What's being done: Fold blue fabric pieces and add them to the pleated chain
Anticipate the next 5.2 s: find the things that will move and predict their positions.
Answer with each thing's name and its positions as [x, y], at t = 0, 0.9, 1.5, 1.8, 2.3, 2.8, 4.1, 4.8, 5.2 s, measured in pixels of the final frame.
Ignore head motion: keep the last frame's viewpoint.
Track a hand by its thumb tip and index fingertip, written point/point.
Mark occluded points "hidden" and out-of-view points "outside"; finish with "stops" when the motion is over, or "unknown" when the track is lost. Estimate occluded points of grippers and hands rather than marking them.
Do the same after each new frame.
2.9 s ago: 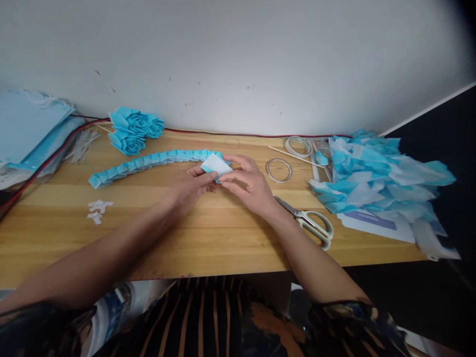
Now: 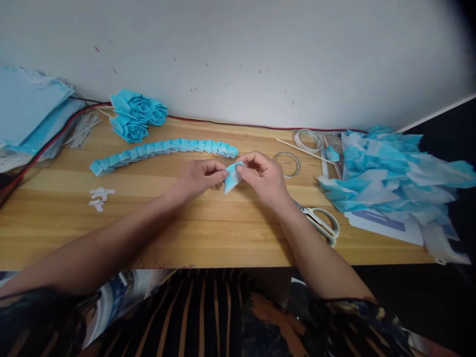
blue and white fabric piece: [232, 177] [228, 179] [226, 172] [229, 171] [229, 171] [231, 170] [230, 172] [222, 158] [223, 156]
left hand: [232, 174]/[227, 180] [232, 166]/[223, 177] [226, 163]/[219, 173] [226, 163]/[220, 172] [225, 164]/[221, 172] [218, 148]/[221, 163] [233, 174]/[223, 174] [223, 158]/[217, 160] [224, 159]/[217, 160]
right hand: [236, 167]/[236, 167] [239, 173]/[230, 174] [234, 163]/[228, 160] [225, 174]/[228, 178] [225, 175]/[229, 179] [228, 174]/[233, 178] [226, 175]/[230, 180] [232, 169]/[214, 168] [228, 168]/[224, 170]

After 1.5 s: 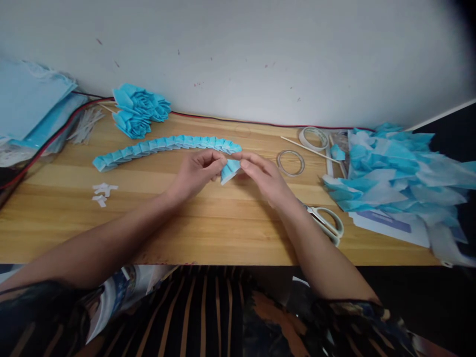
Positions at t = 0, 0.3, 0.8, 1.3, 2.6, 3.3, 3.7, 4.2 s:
blue and white fabric piece: [230, 170] [233, 168] [233, 168] [235, 168] [234, 169] [226, 155] stops
left hand: [230, 161]/[223, 170] [230, 160]/[224, 169] [229, 161]/[225, 169] [222, 145]/[224, 160] [237, 172]/[227, 171] [228, 155]/[221, 157] [228, 156]/[221, 157] [230, 159]/[224, 159]
right hand: [238, 160]/[232, 158] [229, 171]/[232, 175] [229, 172]/[233, 176] [231, 172]/[236, 175] [229, 173]/[234, 177] [235, 166]/[218, 165] [231, 165]/[228, 167] [231, 164]/[236, 167]

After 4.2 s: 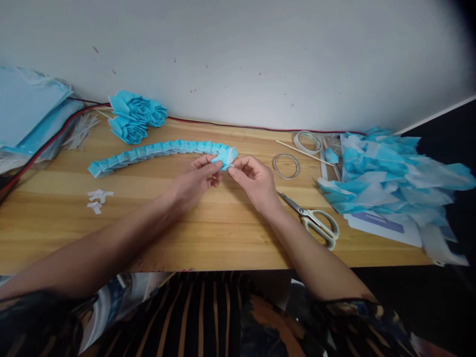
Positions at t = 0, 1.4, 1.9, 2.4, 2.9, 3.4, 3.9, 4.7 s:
blue and white fabric piece: [225, 158] [227, 162] [229, 164] [226, 165] [229, 170] [225, 171] stops
left hand: [226, 164]/[220, 164] [225, 166]/[219, 172] [225, 165]/[220, 172] [227, 171]/[221, 172] [227, 175]/[221, 179] [228, 173]/[222, 176] [230, 168]/[222, 174] [227, 171]/[223, 174]
right hand: [227, 169]/[232, 171] [230, 170]/[228, 168] [230, 170]/[237, 175] [228, 171]/[236, 176] [232, 168]/[234, 167] [237, 168]/[227, 170] [240, 167]/[223, 167] [234, 165]/[233, 177]

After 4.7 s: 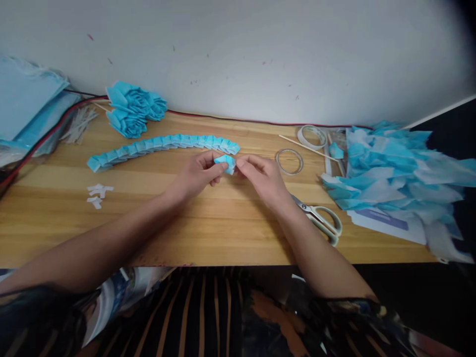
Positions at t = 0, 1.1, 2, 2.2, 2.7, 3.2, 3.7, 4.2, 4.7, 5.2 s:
blue and white fabric piece: [226, 164] [227, 163] [220, 161] [222, 162] [225, 165] [227, 168] [231, 173] [230, 174] [229, 170] [229, 170]
small white tape piece: hidden hidden hidden hidden hidden [292, 189] [241, 169] hidden hidden hidden
left hand: [228, 166]/[224, 169] [226, 165]/[223, 168] [224, 164]/[216, 168] [224, 164]/[218, 168] [226, 167]/[220, 171] [232, 172]/[222, 175] [233, 176]/[226, 179] stops
right hand: [236, 160]/[235, 173] [234, 167]/[239, 176] [288, 139]/[273, 138] [311, 168]/[301, 163] [295, 195]/[288, 195] [297, 189]/[296, 194] [250, 170]/[239, 171] [244, 172]/[236, 175] [241, 174]/[233, 179] [239, 175]/[232, 178]

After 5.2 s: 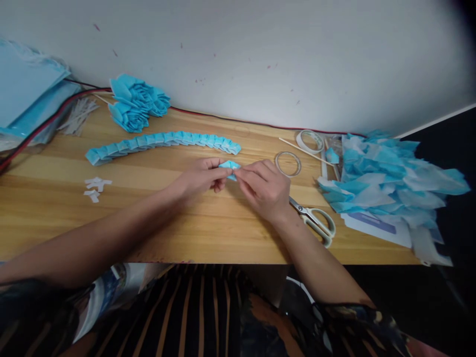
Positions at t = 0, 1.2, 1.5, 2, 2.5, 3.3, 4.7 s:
left hand: [233, 172]/[228, 176] [240, 179]/[231, 180] [234, 173]/[226, 179] [234, 172]/[228, 174] [233, 172]/[225, 176] [229, 160]/[223, 174] [232, 173]/[225, 177]
right hand: [241, 174]/[234, 176] [241, 174]/[239, 156] [241, 175]/[237, 157] [241, 174]/[237, 155] [244, 171]/[242, 155] stops

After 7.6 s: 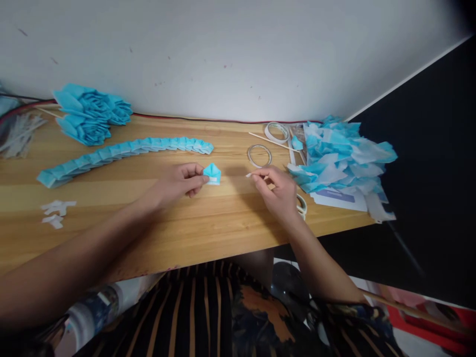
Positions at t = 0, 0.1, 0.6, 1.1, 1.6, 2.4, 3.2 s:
small white tape piece: [248, 176] [237, 176] hidden hidden hidden [212, 173] [217, 172]
right hand: [254, 175]/[250, 178] [245, 176]/[239, 178] [225, 179]/[218, 181] [224, 180]/[215, 182] [225, 180]/[214, 181] [229, 176]/[210, 178] [222, 165]/[212, 156]

